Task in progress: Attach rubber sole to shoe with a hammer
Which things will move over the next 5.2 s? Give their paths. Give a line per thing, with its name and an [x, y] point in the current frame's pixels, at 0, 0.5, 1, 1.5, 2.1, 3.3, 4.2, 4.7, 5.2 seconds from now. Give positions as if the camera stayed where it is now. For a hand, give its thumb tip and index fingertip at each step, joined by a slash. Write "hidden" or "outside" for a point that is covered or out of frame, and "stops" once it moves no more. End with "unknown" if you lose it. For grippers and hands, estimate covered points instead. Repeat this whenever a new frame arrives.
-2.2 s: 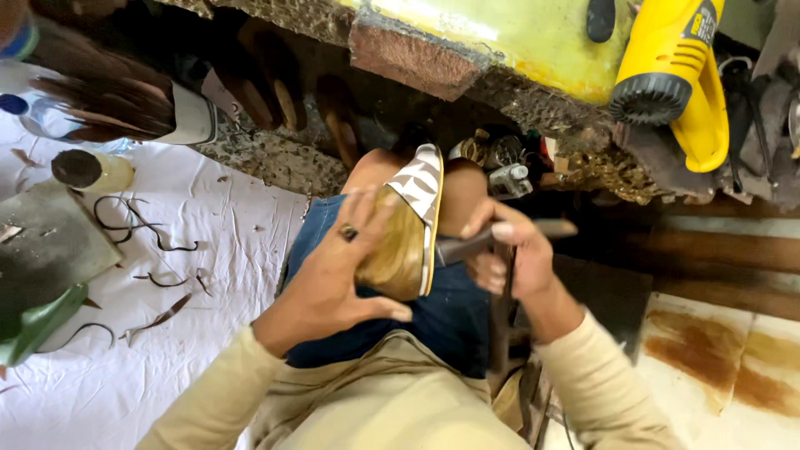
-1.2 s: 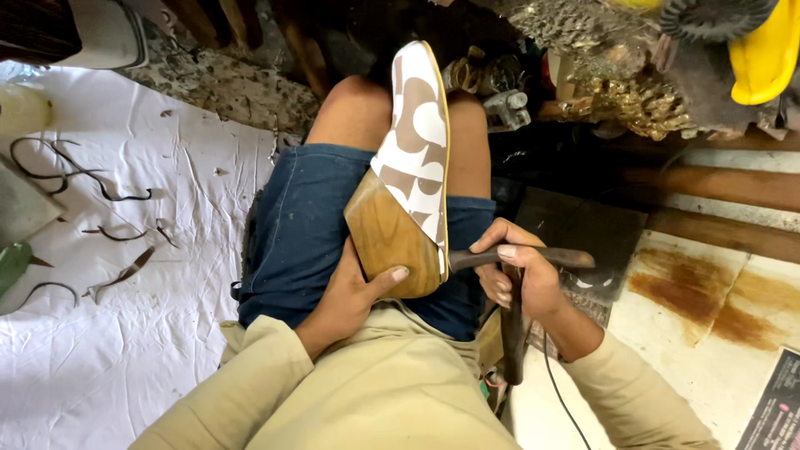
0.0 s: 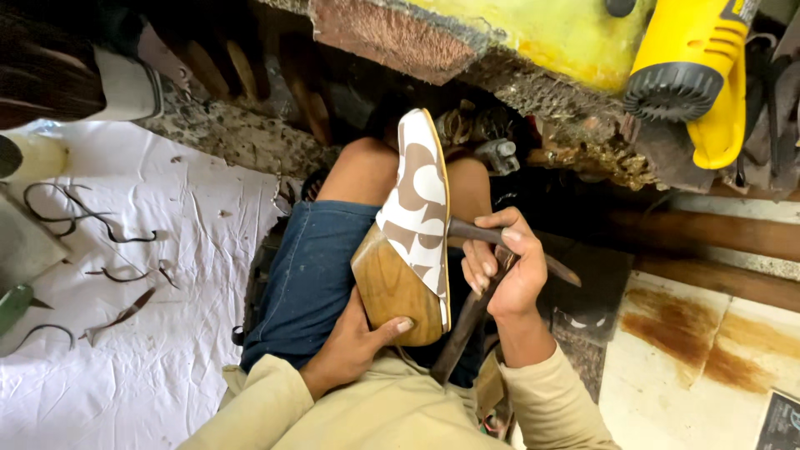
patterned shoe with tan sole on wooden last: [409, 234] [412, 249] [408, 254] [414, 257] [402, 261] [409, 269] [401, 268] [396, 250] [411, 241]
cobbler's hammer: [500, 260] [553, 233] [534, 282] [545, 292] [493, 216] [508, 241] [521, 238] [525, 295] [524, 289]
left hand: [406, 321]/[384, 273] [403, 332]/[383, 277] [335, 371]/[347, 340] [476, 143]/[482, 174] [431, 124]/[437, 155] [442, 129]/[447, 161] [442, 144]/[458, 178] [428, 159]/[434, 164] [410, 182]/[409, 182]
right hand: [505, 233]/[482, 228] [578, 195]/[550, 189] [539, 248]/[519, 244] [572, 263]/[535, 239] [503, 201]/[475, 193] [515, 227]/[483, 211] [523, 207]/[487, 197] [507, 298]/[501, 283] [552, 316]/[567, 320]

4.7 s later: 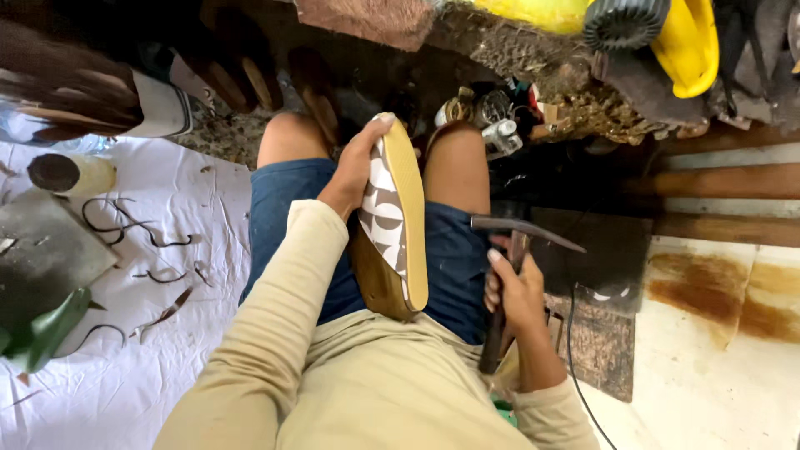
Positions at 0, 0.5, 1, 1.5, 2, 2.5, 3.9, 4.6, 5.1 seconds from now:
patterned shoe with tan sole on wooden last: [392, 219] [406, 211] [399, 210] [401, 215] [400, 215] [395, 214] [383, 128] [378, 131] [376, 132]
cobbler's hammer: [516, 250] [506, 233] [452, 238] [490, 193] [510, 138] [492, 226] outside [595, 194] outside
left hand: [403, 119]/[414, 130] [392, 146]/[395, 150] [400, 140]/[399, 137] [404, 147]/[402, 144] [398, 142]/[400, 140] [398, 169]/[378, 145] [375, 129]/[324, 94] [372, 133]/[325, 97] [364, 140]/[321, 106]
right hand: [498, 253]/[494, 243] [535, 256]/[547, 255] [439, 262]/[453, 259] [455, 208]/[467, 199] [486, 159]/[489, 171] [470, 236]/[473, 241] outside [574, 244]/[580, 245] [640, 328]/[615, 331]

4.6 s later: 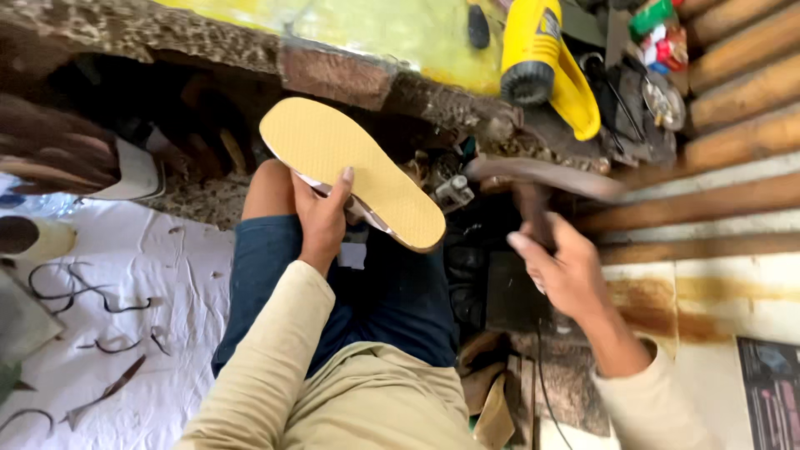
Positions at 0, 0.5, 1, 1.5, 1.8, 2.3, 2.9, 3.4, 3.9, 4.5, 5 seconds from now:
patterned shoe with tan sole on wooden last: [355, 172] [353, 174] [360, 177] [371, 176] [368, 176] [376, 216] [377, 217] [383, 227] [383, 232] [380, 213] [374, 219]
cobbler's hammer: [535, 200] [726, 311] [475, 243] [626, 255] [532, 260] [666, 288] [551, 301] [419, 298] [480, 240] [513, 273] [485, 228]
left hand: [352, 169]/[311, 143] [345, 175]/[306, 151] [352, 176]/[312, 152] [361, 184]/[327, 162] [366, 174]/[335, 151] [374, 176]/[371, 170] [386, 177]/[379, 173] [390, 185]/[381, 178] [398, 182]/[395, 177] [401, 254]/[402, 181] [394, 256]/[390, 179]
right hand: [526, 242]/[531, 243] [583, 285]/[567, 296] [503, 272]/[513, 258] [559, 280]/[563, 284] [525, 292]/[529, 297] [682, 295]/[638, 262] [441, 297]/[441, 282] [411, 304]/[409, 283] [460, 253]/[462, 254] [503, 282]/[500, 277] [468, 233]/[471, 233]

